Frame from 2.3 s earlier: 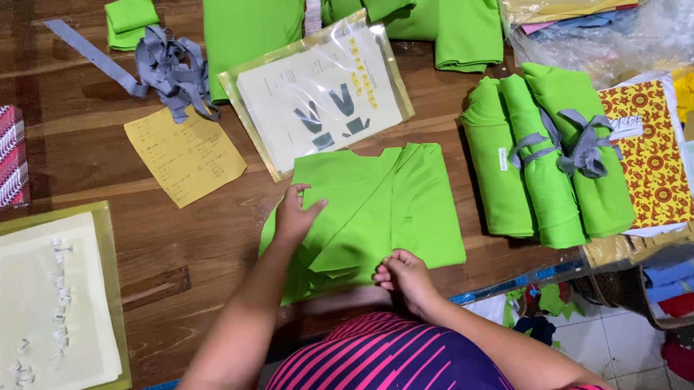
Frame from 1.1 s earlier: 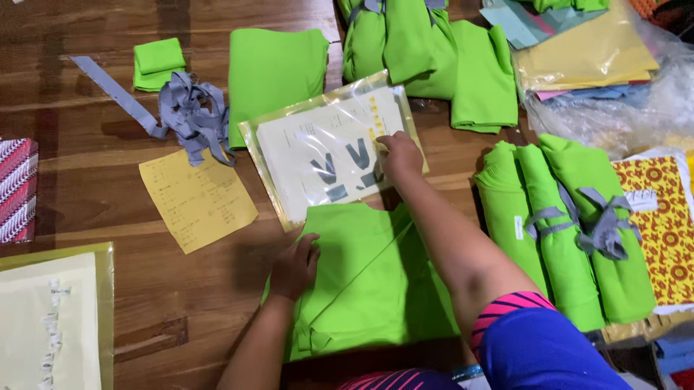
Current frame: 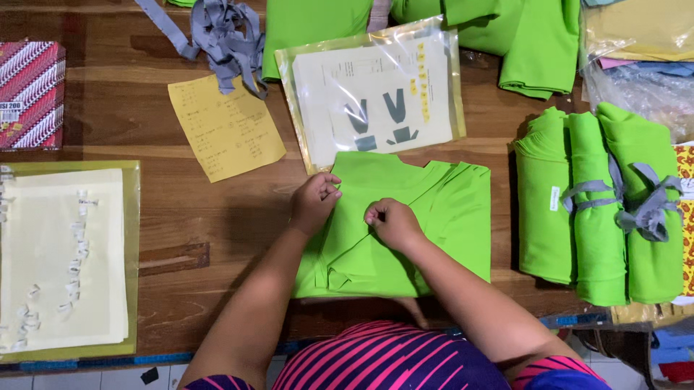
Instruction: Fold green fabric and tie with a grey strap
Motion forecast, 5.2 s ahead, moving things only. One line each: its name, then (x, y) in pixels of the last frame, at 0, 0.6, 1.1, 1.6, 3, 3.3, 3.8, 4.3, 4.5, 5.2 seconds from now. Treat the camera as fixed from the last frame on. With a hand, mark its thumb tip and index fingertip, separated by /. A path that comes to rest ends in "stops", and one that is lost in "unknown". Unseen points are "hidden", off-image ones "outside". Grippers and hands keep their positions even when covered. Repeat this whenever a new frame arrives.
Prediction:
left hand: (337, 193)/(338, 180) (341, 214)/(336, 184) (330, 228)/(341, 216) (335, 299)/(339, 290) (343, 284)/(346, 282) (332, 275)/(339, 276) (370, 298)/(367, 299) (371, 306)/(367, 309) (369, 305)/(367, 311) (354, 288)/(362, 273)
right hand: (368, 223)/(369, 220) (364, 218)/(367, 208) (407, 266)/(393, 261) (427, 284)/(420, 282) (417, 233)/(417, 239) (389, 273)/(370, 250) (420, 284)/(403, 272) (391, 240)/(386, 201) (397, 237)/(388, 220) (414, 252)/(397, 235)

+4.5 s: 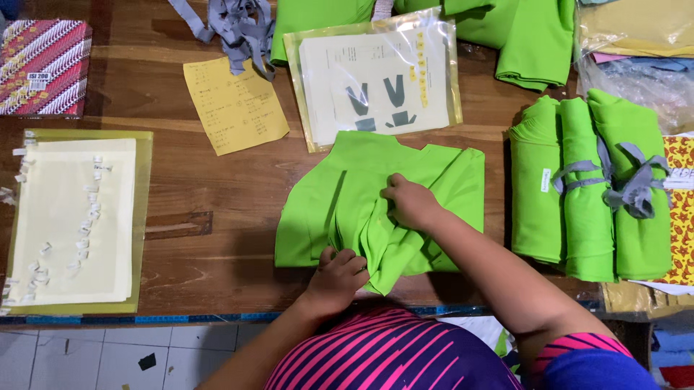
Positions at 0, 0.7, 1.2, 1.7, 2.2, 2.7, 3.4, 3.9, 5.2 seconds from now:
green fabric stack: (381, 208) (382, 207) (382, 206) (382, 206) (383, 204) (382, 205) (409, 200) (409, 206) (396, 206)
left hand: (362, 274)/(360, 280) (348, 257)/(356, 244) (340, 246)/(336, 230) (338, 237)/(331, 236) (359, 227)/(341, 230) (352, 220)/(350, 221) (316, 223)/(307, 211) (318, 219)/(308, 218) (309, 220)/(314, 223)
right hand: (392, 214)/(384, 198) (407, 225)/(392, 209) (410, 239)/(392, 222) (395, 181)/(391, 172) (427, 232)/(420, 230) (372, 163)/(372, 163) (508, 185)/(480, 181) (481, 231)/(484, 236) (398, 245)/(399, 256)

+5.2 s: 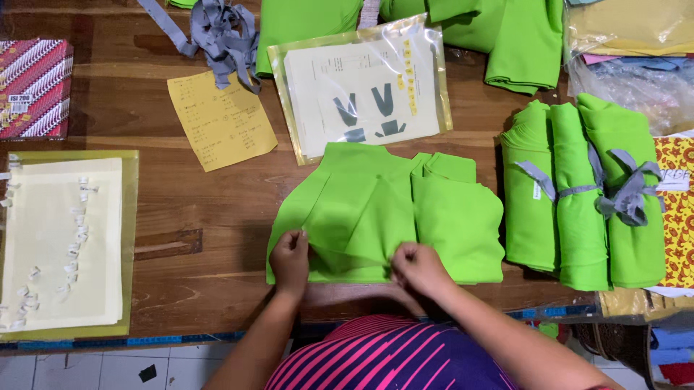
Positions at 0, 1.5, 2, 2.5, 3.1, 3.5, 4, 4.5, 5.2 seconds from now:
green fabric stack: (388, 219) (381, 216) (382, 219) (382, 218) (386, 219) (391, 221) (400, 224) (382, 220) (350, 218)
left hand: (301, 235)/(306, 238) (319, 245)/(325, 233) (313, 232)/(326, 218) (300, 235)/(305, 202) (334, 269)/(326, 262) (318, 255)/(303, 227) (333, 238)/(339, 229) (332, 236)/(320, 219) (311, 235)/(287, 217)
right hand: (391, 258)/(393, 269) (353, 225)/(352, 225) (351, 230)/(352, 228) (340, 220)/(343, 205) (355, 224)/(347, 210) (428, 241)/(434, 230) (488, 238)/(510, 237) (416, 240)/(431, 217) (369, 257)/(362, 242)

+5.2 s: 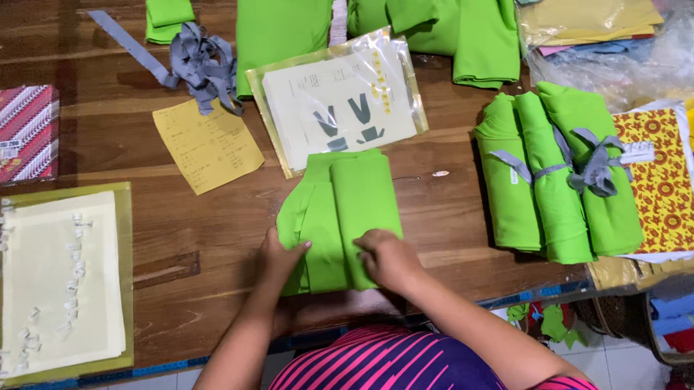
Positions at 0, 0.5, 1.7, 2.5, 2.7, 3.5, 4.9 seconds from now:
green fabric stack: (343, 222) (339, 222) (333, 251) (346, 255) (319, 244) (342, 253) (357, 248)
grey strap: hidden hidden hidden hidden (216, 99) (286, 225) (308, 196)
left hand: (307, 244)/(281, 230) (375, 256)/(349, 242) (286, 234)/(248, 210) (306, 271)/(295, 243) (296, 273)/(289, 243) (273, 239)/(289, 234) (320, 218)/(324, 247)
right hand: (364, 256)/(356, 243) (373, 257)/(397, 205) (367, 250)/(385, 217) (302, 169)/(305, 166) (239, 141)/(226, 129) (311, 253)/(301, 266) (395, 224)/(386, 210)

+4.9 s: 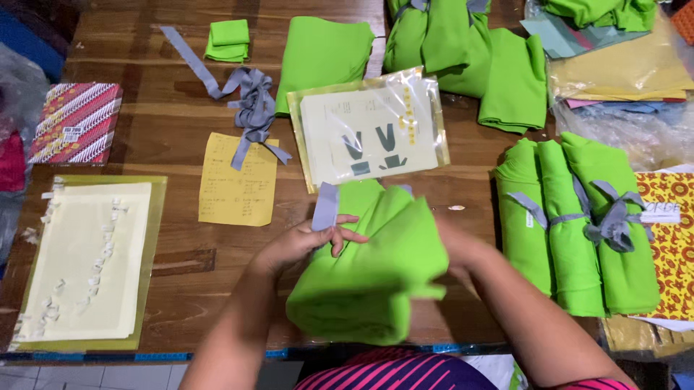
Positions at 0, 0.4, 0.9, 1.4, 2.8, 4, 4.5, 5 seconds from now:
grey strap: (326, 208) (373, 255) (361, 273) (362, 273) (355, 280) (361, 248) (347, 249) (346, 254)
left hand: (335, 230)/(335, 259) (341, 246)/(345, 259) (374, 267)/(359, 276) (366, 270)/(357, 283) (307, 275)/(296, 286) (369, 256)/(357, 270) (348, 239)/(351, 255) (350, 276)/(354, 243)
right hand: (406, 246)/(399, 231) (434, 260)/(432, 265) (356, 277)/(355, 274) (362, 265)/(351, 242) (399, 283)/(403, 287) (364, 233)/(360, 246) (345, 261)/(353, 256) (353, 259)/(352, 259)

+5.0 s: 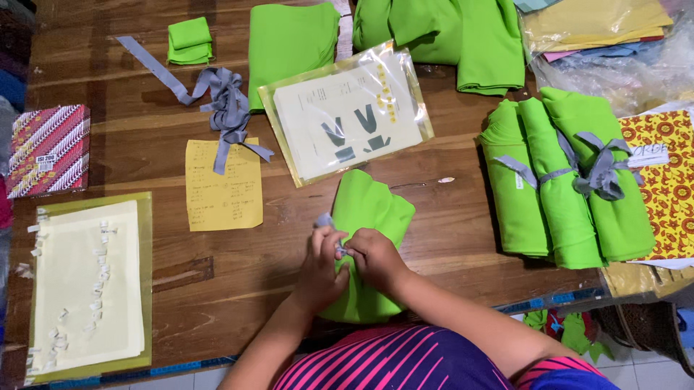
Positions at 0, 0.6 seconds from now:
left hand: (345, 266)/(344, 233) (360, 258)/(353, 262)

